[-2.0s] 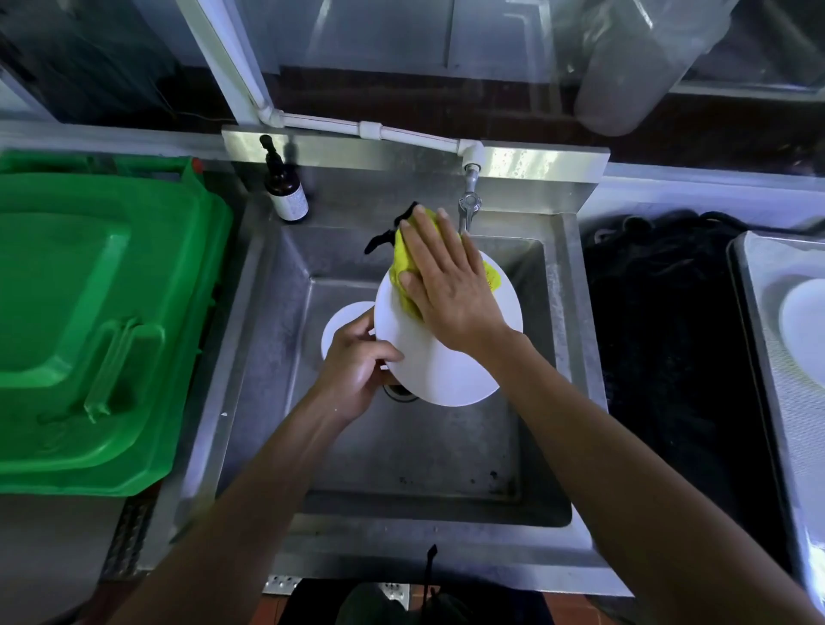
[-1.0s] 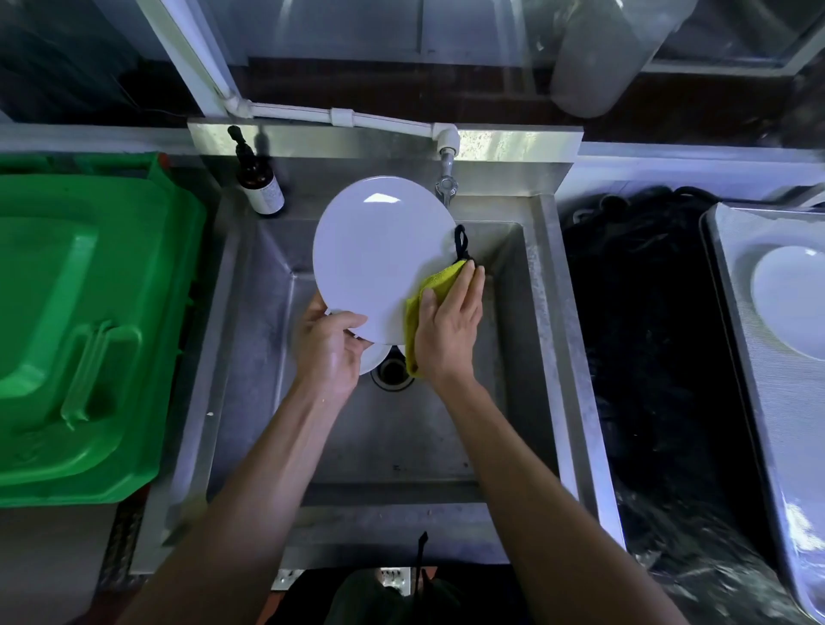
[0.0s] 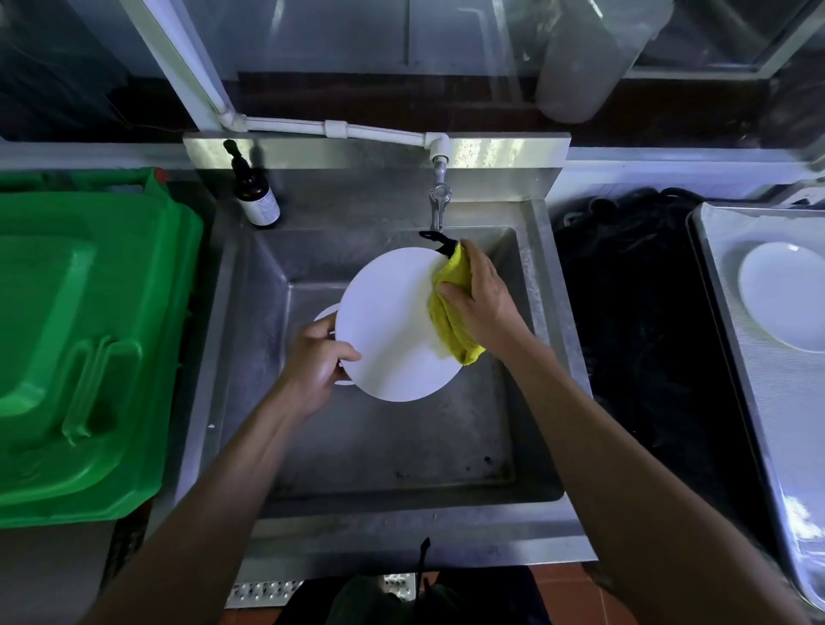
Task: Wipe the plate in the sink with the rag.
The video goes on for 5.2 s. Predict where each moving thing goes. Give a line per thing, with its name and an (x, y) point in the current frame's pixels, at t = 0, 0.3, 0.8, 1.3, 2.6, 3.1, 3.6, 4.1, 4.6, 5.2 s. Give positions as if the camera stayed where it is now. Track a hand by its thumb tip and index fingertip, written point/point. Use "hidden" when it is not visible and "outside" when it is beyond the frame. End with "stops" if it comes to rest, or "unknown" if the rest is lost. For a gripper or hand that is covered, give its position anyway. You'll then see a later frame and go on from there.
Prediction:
white round plate: (402, 325) (410, 330) (418, 329) (435, 310) (409, 311) (416, 309) (419, 303) (426, 308) (437, 326) (432, 319)
yellow rag with black loop: (452, 303) (446, 290) (461, 300) (487, 307) (439, 332) (429, 323) (450, 321) (473, 310) (454, 269) (402, 290)
left hand: (356, 361)/(368, 327) (357, 340)/(385, 307) (374, 325)/(400, 296) (395, 287)/(415, 323) (401, 322)/(407, 302) (395, 316)/(400, 291) (408, 323)/(406, 304) (407, 336)/(415, 311) (415, 352)/(420, 325) (405, 348)/(417, 316)
right hand: (444, 285)/(463, 242) (432, 287)/(439, 235) (454, 306)/(460, 276) (492, 313)/(482, 283) (429, 321)/(444, 278) (422, 337)/(423, 299) (453, 317)/(466, 288) (482, 282)/(490, 266) (460, 254)/(457, 233) (397, 315)/(379, 281)

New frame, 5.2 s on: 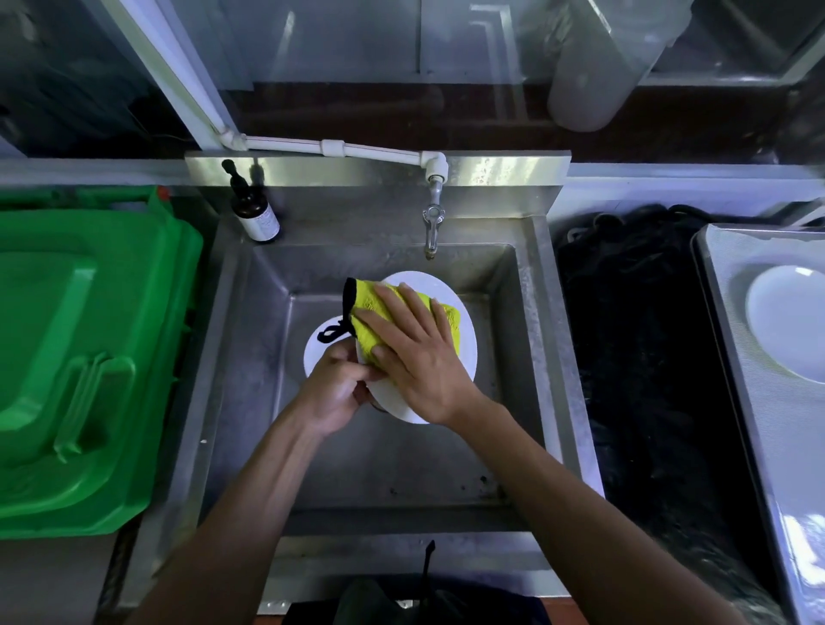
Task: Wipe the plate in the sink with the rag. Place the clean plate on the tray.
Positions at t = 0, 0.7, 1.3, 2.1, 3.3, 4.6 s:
white round plate: (416, 347) (411, 346) (385, 327) (382, 332) (394, 364) (433, 324)
yellow rag with black loop: (387, 317) (416, 285) (413, 318) (420, 334) (432, 304) (507, 369)
left hand: (388, 375)/(401, 343) (392, 372)/(398, 338) (377, 349)/(381, 324) (363, 346)/(368, 330) (351, 382)/(364, 351) (401, 355)/(425, 335)
right hand: (380, 342)/(364, 308) (421, 281)/(420, 253) (408, 340)/(412, 304) (413, 355)/(422, 321) (427, 295)/(426, 259) (518, 395)/(506, 343)

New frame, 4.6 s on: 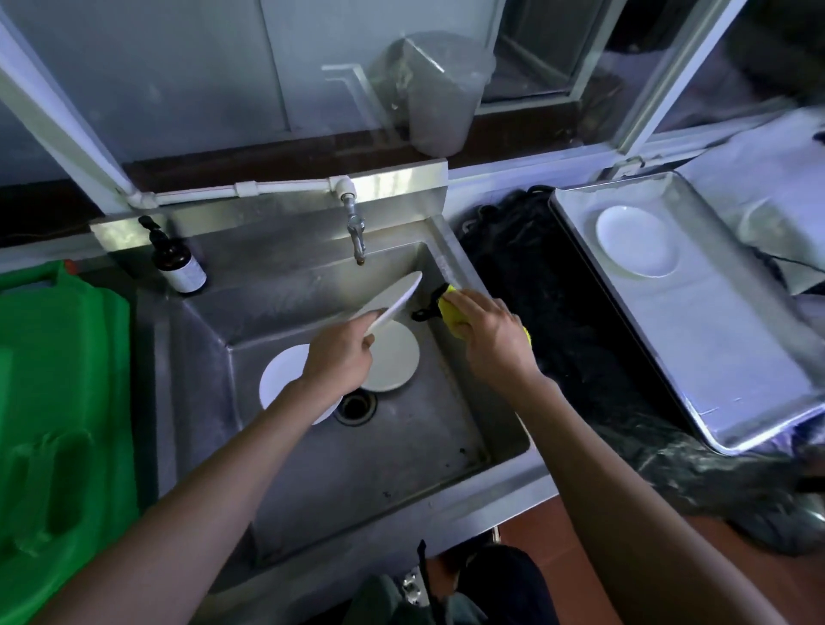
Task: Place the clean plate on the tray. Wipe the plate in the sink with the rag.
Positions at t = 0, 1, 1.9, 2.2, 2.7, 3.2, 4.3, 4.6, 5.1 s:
white round plate: (385, 303) (620, 232) (619, 244) stops
yellow rag with black loop: (455, 312) (716, 291) (718, 297) (712, 303) (684, 277) (505, 285) (399, 334) (400, 337) (407, 338)
left hand: (367, 335)/(382, 313) (632, 245)/(659, 236) (626, 272)/(652, 252) (627, 271)/(645, 255) (629, 276)/(624, 278) (448, 337)/(447, 330) (344, 347)/(349, 340) (355, 343)/(347, 336) (354, 343)/(348, 340)
right hand: (469, 328)/(448, 292) (720, 308)/(718, 273) (721, 311)/(717, 282) (718, 320)/(710, 291) (693, 299)/(683, 264) (515, 297)/(500, 269) (405, 339)/(394, 323) (405, 340)/(396, 323) (411, 340)/(402, 323)

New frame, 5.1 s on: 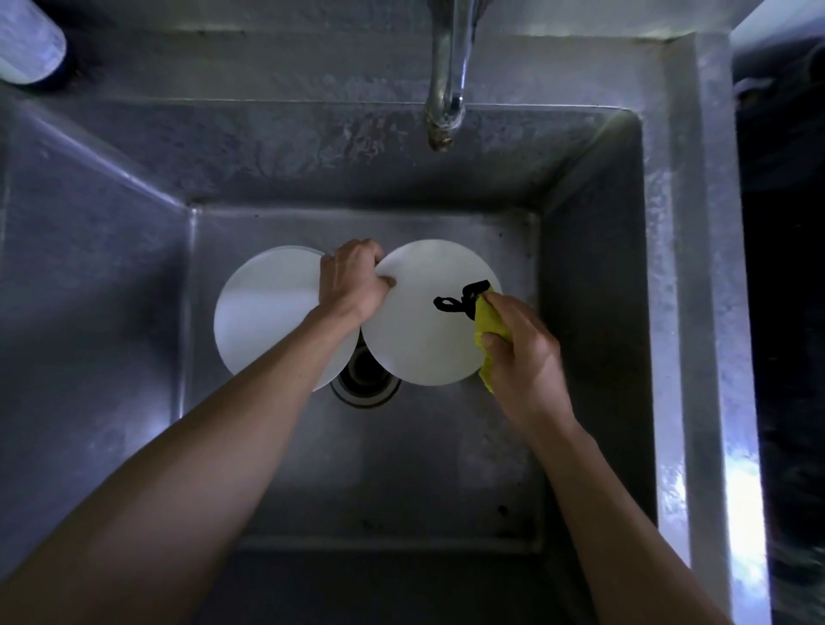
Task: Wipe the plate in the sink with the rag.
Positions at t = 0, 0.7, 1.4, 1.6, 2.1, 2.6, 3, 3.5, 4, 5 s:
yellow rag with black loop: (489, 329) (501, 365) (452, 420) (426, 418) (494, 455) (438, 432) (469, 355) (642, 366) (571, 580) (654, 361)
white round plate: (431, 312) (425, 331) (429, 403) (465, 419) (502, 446) outside outside outside (639, 542) outside
left hand: (392, 278)/(384, 268) (378, 303)/(372, 291) (360, 435)/(378, 383) (375, 464)/(396, 401) (364, 504)/(386, 427) outside/(424, 536) outside/(398, 540) outside/(436, 534) (427, 613)/(432, 496) outside/(451, 574)
right hand: (494, 336)/(491, 292) (514, 379)/(505, 327) (463, 452)/(444, 377) (432, 457)/(419, 374) (503, 541)/(477, 415) (451, 524)/(400, 365) (455, 447)/(439, 266) (619, 475)/(620, 302) outside/(511, 515) (590, 446)/(603, 274)

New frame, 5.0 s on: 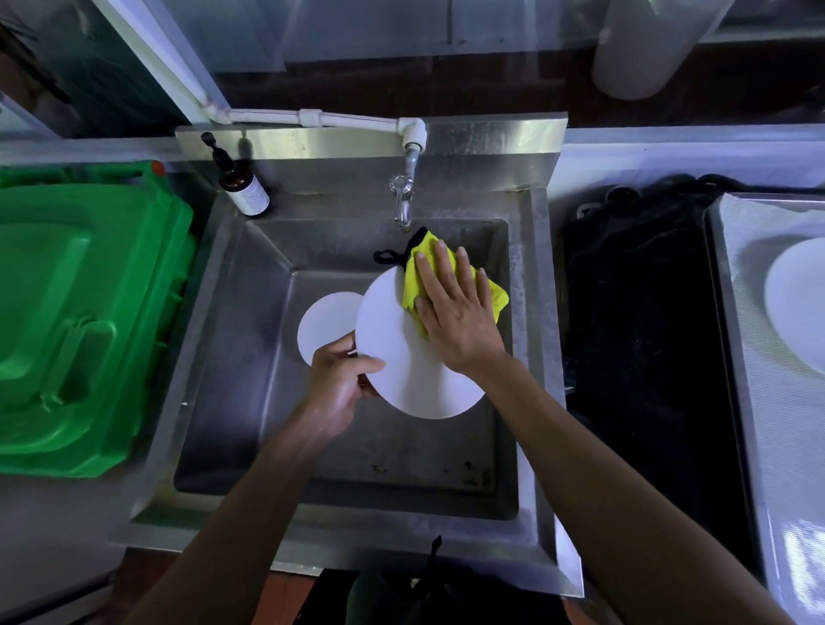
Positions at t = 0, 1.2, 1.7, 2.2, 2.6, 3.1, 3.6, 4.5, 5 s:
yellow rag with black loop: (438, 274) (405, 293) (451, 293) (433, 326) (428, 333) (470, 327) (463, 323) (452, 324) (463, 316)
white round plate: (425, 340) (432, 364) (404, 323) (408, 296) (405, 297) (413, 318) (406, 339) (409, 336) (411, 317)
left hand: (383, 367)/(388, 337) (383, 378)/(397, 353) (367, 358)/(374, 329) (376, 341)/(375, 310) (371, 342)/(370, 311) (373, 357)/(376, 325) (360, 352)/(381, 324) (369, 333)/(413, 313) (362, 302)/(392, 334)
right hand: (423, 296)/(424, 254) (395, 313)/(383, 275) (446, 308)/(453, 267) (417, 346)/(426, 305) (405, 362)/(414, 321) (464, 330)/(493, 294) (459, 318)/(475, 269) (466, 335)/(449, 302) (481, 330)/(462, 298)

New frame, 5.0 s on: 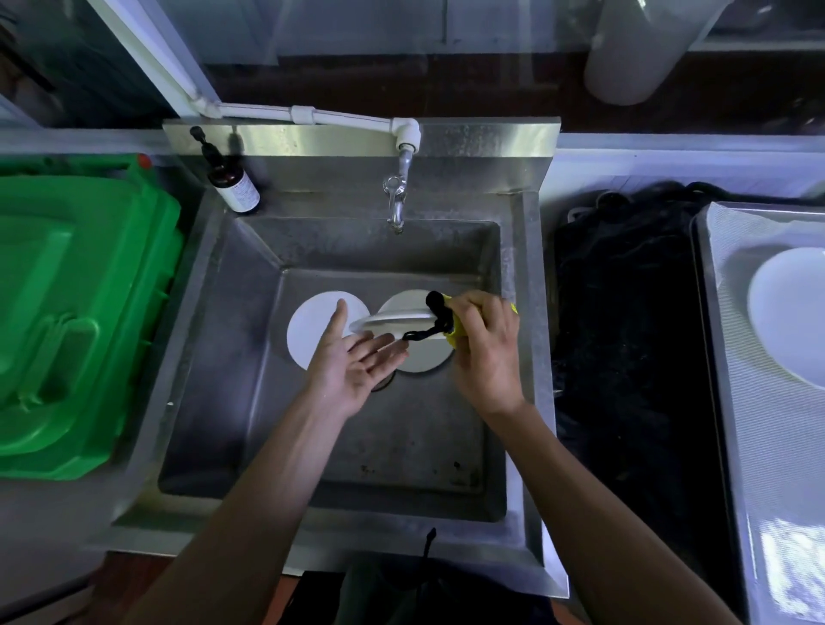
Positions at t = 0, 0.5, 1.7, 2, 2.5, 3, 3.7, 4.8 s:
yellow rag with black loop: (455, 320) (466, 336) (334, 332) (321, 335) (353, 327) (356, 318) (278, 320) (329, 301)
white round plate: (402, 320) (404, 334) (327, 320) (317, 322) (301, 333) (296, 359) (293, 367) (266, 313)
left hand: (353, 304)/(383, 336) (371, 333)/(375, 329) (293, 329)/(309, 311) (284, 331)/(301, 314) (263, 341)/(285, 324) (257, 375)/(277, 349) (266, 369)/(272, 353) (233, 341)/(257, 309)
right hand: (473, 333)/(454, 301) (469, 361)/(447, 326) (321, 350)/(327, 311) (304, 362)/(318, 322) (346, 337)/(372, 302) (353, 304)/(372, 273) (267, 348)/(255, 309) (325, 314)/(338, 275)

